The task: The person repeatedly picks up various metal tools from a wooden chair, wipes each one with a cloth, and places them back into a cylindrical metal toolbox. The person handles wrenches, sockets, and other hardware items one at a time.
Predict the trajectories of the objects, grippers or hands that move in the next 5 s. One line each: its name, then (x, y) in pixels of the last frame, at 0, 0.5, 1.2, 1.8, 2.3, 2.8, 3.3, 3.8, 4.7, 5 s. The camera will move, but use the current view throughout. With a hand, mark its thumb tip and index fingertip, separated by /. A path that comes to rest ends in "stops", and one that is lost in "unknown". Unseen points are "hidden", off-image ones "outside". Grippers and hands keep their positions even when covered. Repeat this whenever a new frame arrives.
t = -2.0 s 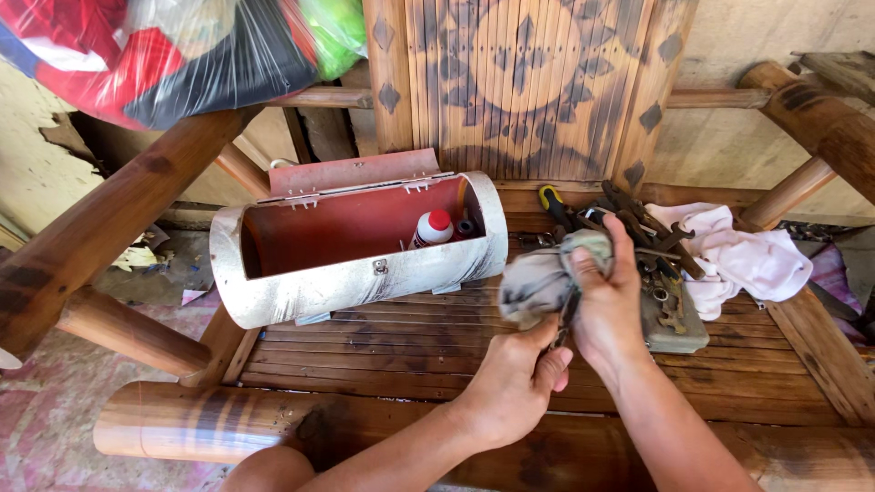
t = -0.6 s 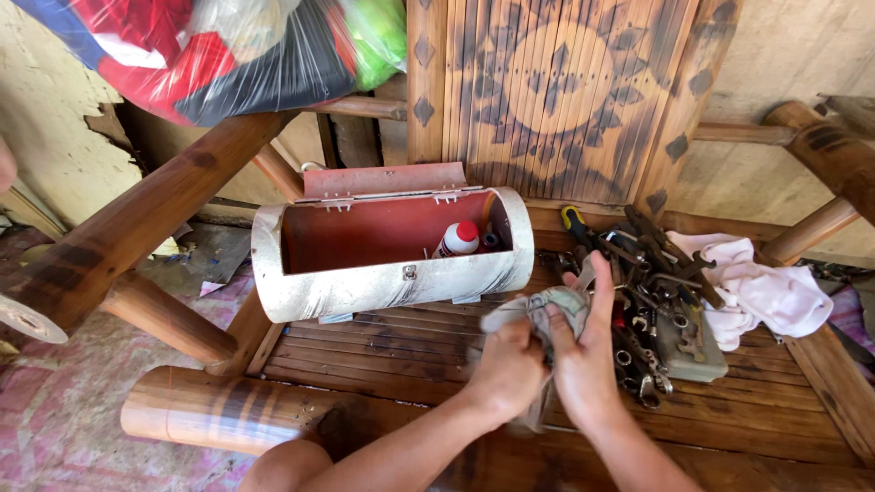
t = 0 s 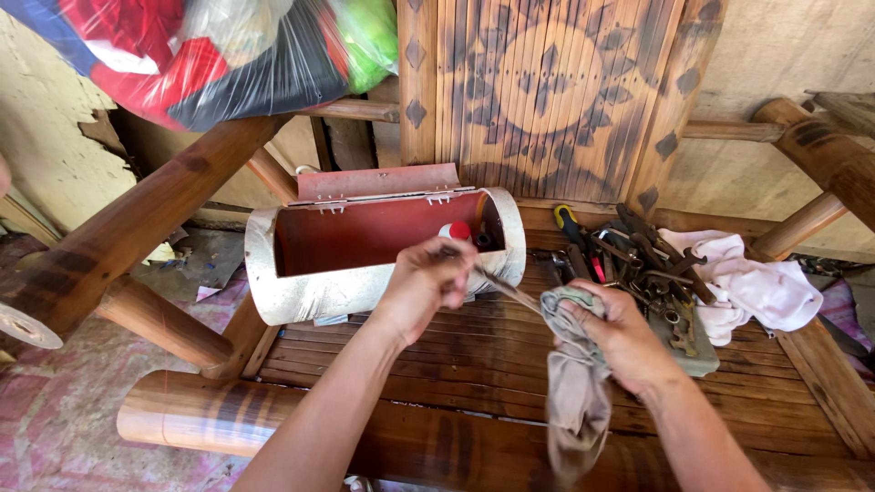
gray cloth rag: (576, 376) (512, 378) (511, 358) (563, 275) (553, 294) (654, 299) (687, 299) (707, 304) (720, 298) (766, 290)
long silver wrench: (500, 286) (485, 255) (502, 256) (553, 324) (546, 321) (425, 218) (404, 250) (406, 252) stops
Y-shaped socket wrench: hidden (601, 287) (601, 287) (601, 287) (601, 287) (601, 287) (601, 287) (601, 287) (630, 294) (594, 297)
left hand: (474, 259)/(481, 257) (491, 275)/(510, 289) (492, 295)/(506, 296) (556, 341)/(559, 353) (539, 333)/(536, 348) (394, 241)/(413, 233) (384, 249)/(385, 251) (507, 233)/(508, 235) (627, 292)/(602, 303) (570, 291)/(562, 326)
right hand: (566, 308)/(553, 299) (506, 332)/(507, 324) (521, 361)/(523, 340) (586, 269)/(577, 273) (573, 289)/(557, 285) (703, 278)/(684, 262) (742, 272)/(716, 254) (777, 280)/(752, 257) (796, 284)/(770, 256) (817, 285)/(789, 251)

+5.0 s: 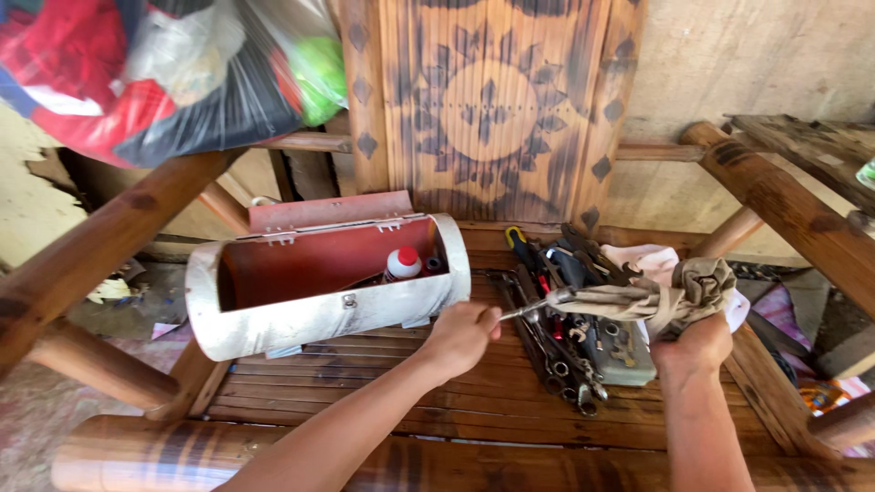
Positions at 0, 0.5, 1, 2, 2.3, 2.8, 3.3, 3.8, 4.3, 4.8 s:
gray cloth rag: (670, 297) (633, 289) (471, 322) (504, 365) (505, 329) (499, 350) (528, 343) (468, 335) (476, 388) (459, 351)
Y-shaped socket wrench: (520, 312) (465, 354) (466, 358) (469, 368) (447, 323) (487, 347) (451, 313) (458, 292) (438, 337) (456, 305)
left hand: (497, 308)/(492, 341) (446, 348)/(435, 369) (460, 346)/(466, 371) (457, 364)/(440, 388) (433, 327)/(424, 353) (462, 346)/(460, 372) (434, 313)/(433, 345) (429, 304)/(437, 339) (425, 318)/(428, 349) (435, 325)/(438, 352)
right hand: (709, 290)/(684, 261) (683, 274)/(664, 248) (471, 323)/(478, 285) (516, 300)/(513, 309) (532, 299)/(517, 306) (511, 299)/(494, 304) (530, 287)/(530, 284) (464, 318)/(470, 313) (455, 361)/(449, 349) (459, 336)/(461, 325)

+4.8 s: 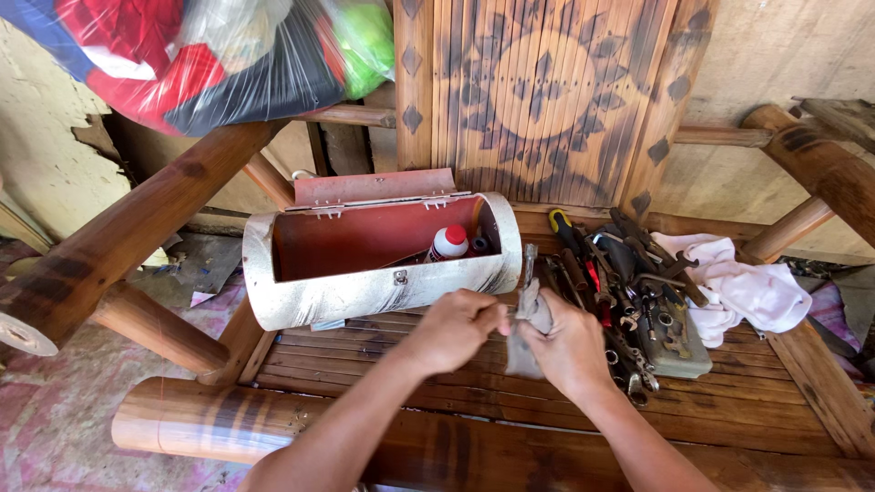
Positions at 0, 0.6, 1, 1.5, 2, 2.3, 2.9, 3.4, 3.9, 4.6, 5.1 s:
gray cloth rag: (526, 335) (512, 380) (534, 344) (519, 384) (501, 373) (494, 373) (576, 315) (626, 294) (684, 297) (557, 301) (540, 362)
Y-shaped socket wrench: (526, 287) (495, 318) (529, 301) (500, 322) (490, 318) (500, 315) (521, 310) (497, 302) (468, 262) (512, 339) (537, 303)
left hand: (507, 307)/(508, 335) (496, 285)/(503, 276) (499, 296)/(508, 289) (492, 281)/(503, 275) (467, 269)/(469, 257) (496, 279)/(500, 265) (505, 316)/(497, 338) (483, 296)/(474, 316) (457, 270)/(454, 284) (498, 330)/(490, 338) (512, 289)/(498, 304)
right hand: (526, 319)/(528, 308) (502, 361)/(502, 361) (526, 317)/(522, 312) (507, 350)/(506, 345) (504, 357)/(493, 344) (491, 358)/(488, 347) (603, 272)/(597, 281) (694, 269)/(670, 261) (765, 263)/(709, 256) (570, 302)/(568, 287) (564, 275)/(566, 309)

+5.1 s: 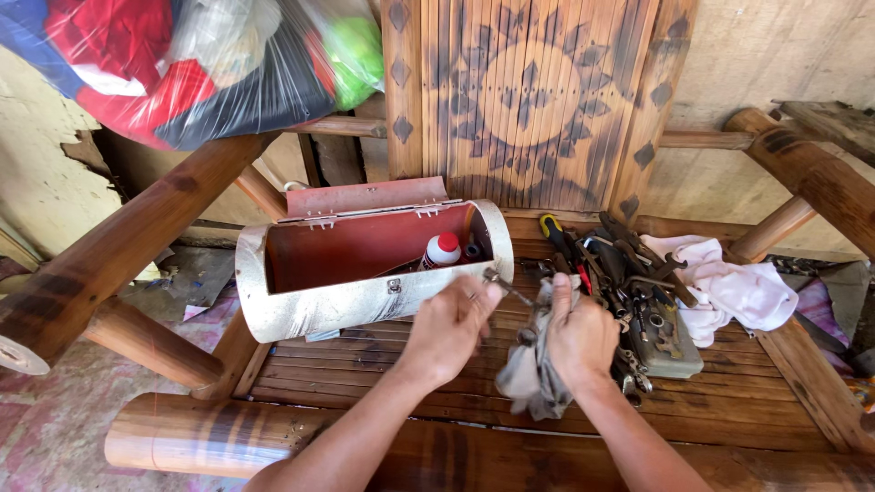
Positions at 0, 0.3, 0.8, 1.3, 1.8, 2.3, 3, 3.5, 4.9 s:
gray cloth rag: (533, 366) (546, 370) (533, 394) (544, 381) (519, 395) (538, 362) (536, 371) (523, 375) (553, 358)
Y-shaped socket wrench: (528, 307) (523, 320) (489, 317) (530, 313) (484, 320) (532, 287) (534, 294) (504, 299) (529, 295)
left hand: (502, 295)/(489, 310) (523, 342)/(521, 365) (464, 298)/(462, 297) (487, 290)/(498, 292) (455, 271)/(468, 261) (471, 290)/(476, 279) (472, 302)/(481, 290) (449, 278)/(451, 266) (480, 299)/(472, 326)
right hand: (554, 279)/(558, 313) (548, 282)/(559, 321) (516, 333)/(510, 349) (541, 301)/(538, 312) (515, 333)/(506, 344) (560, 293)/(543, 301) (561, 293)/(549, 299) (530, 313)/(514, 326) (554, 314)/(544, 300)

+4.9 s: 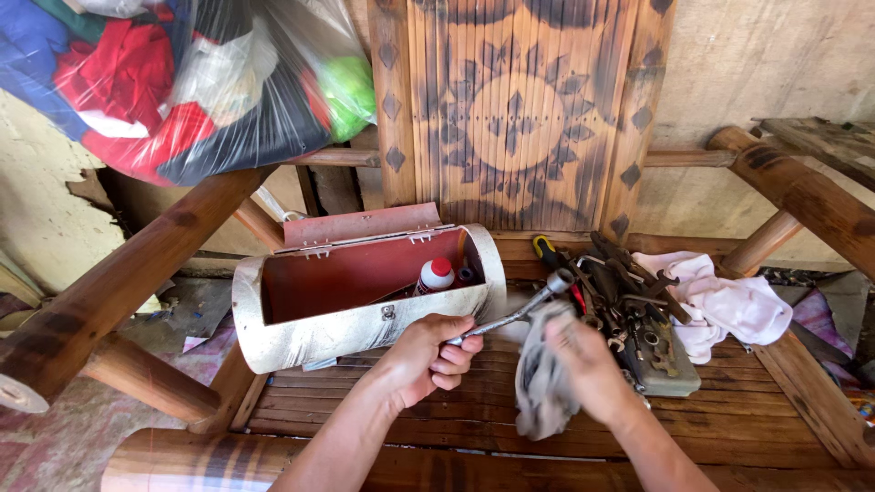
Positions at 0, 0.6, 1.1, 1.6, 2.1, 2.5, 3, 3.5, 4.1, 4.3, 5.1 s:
gray cloth rag: (544, 376) (542, 438) (522, 415) (544, 390) (532, 406) (515, 440) (532, 398) (537, 402) (548, 387) (559, 380) (558, 389)
Y-shaped socket wrench: (517, 314) (484, 359) (489, 340) (530, 305) (517, 314) (470, 377) (513, 322) (517, 312) (523, 334) (541, 356) (523, 362)
left hand: (470, 320)/(462, 347) (488, 318)/(495, 315) (458, 307)/(467, 292) (467, 308)/(470, 296) (478, 324)/(484, 313) (453, 306)/(458, 297) (457, 307)/(463, 294) (482, 331)/(490, 310) (511, 342)/(511, 373) (530, 361)/(524, 376) (485, 325)/(517, 359)
right hand: (543, 333)/(533, 319) (507, 373)/(505, 363) (508, 352)/(508, 368) (540, 323)/(531, 335) (528, 335)/(524, 326) (488, 379)/(488, 390) (526, 339)/(514, 349) (532, 329)/(524, 330) (555, 321)/(544, 325) (593, 303)/(577, 311) (555, 311)/(545, 311)

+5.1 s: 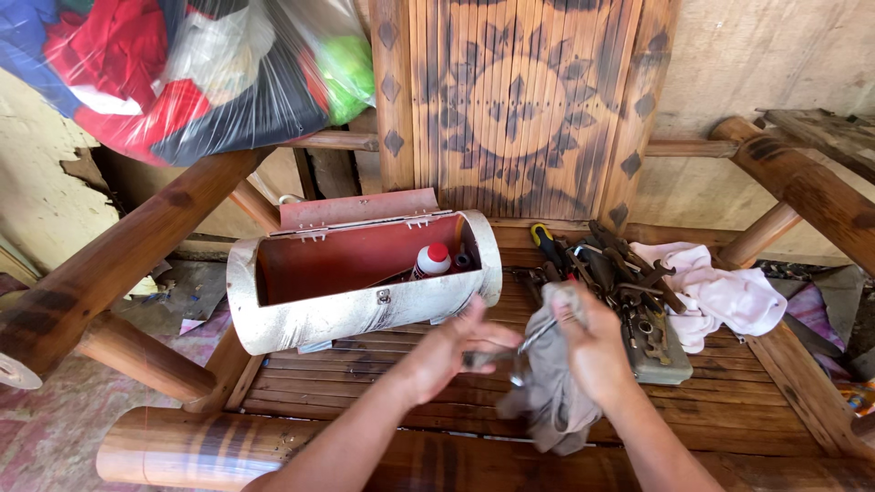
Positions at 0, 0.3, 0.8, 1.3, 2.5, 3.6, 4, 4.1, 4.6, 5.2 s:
gray cloth rag: (554, 376) (535, 356) (510, 346) (515, 350) (621, 332) (694, 335) (692, 331) (692, 331) (653, 321) (521, 367)
Y-shaped socket wrench: (520, 348) (511, 360) (515, 301) (492, 296) (375, 253) (401, 275) stops
dark L-shaped hex key: hidden hidden hidden hidden hidden hidden hidden hidden (530, 287) (479, 281)
left hand: (482, 311)/(514, 345) (511, 377)/(495, 378) (503, 334)/(509, 350) (481, 306)/(493, 325) (360, 244)/(347, 241) (512, 300)/(519, 302) (590, 371)/(607, 350) (591, 369)/(601, 357) (532, 300)/(523, 298) (469, 306)/(481, 310)
right hand: (553, 297)/(543, 297) (532, 319)/(526, 314) (515, 318)/(512, 321) (508, 309)/(522, 300) (678, 265)/(655, 272) (788, 308)/(760, 282) (784, 302)/(754, 277) (785, 299)/(754, 274) (720, 272)/(690, 262) (536, 337)/(527, 312)

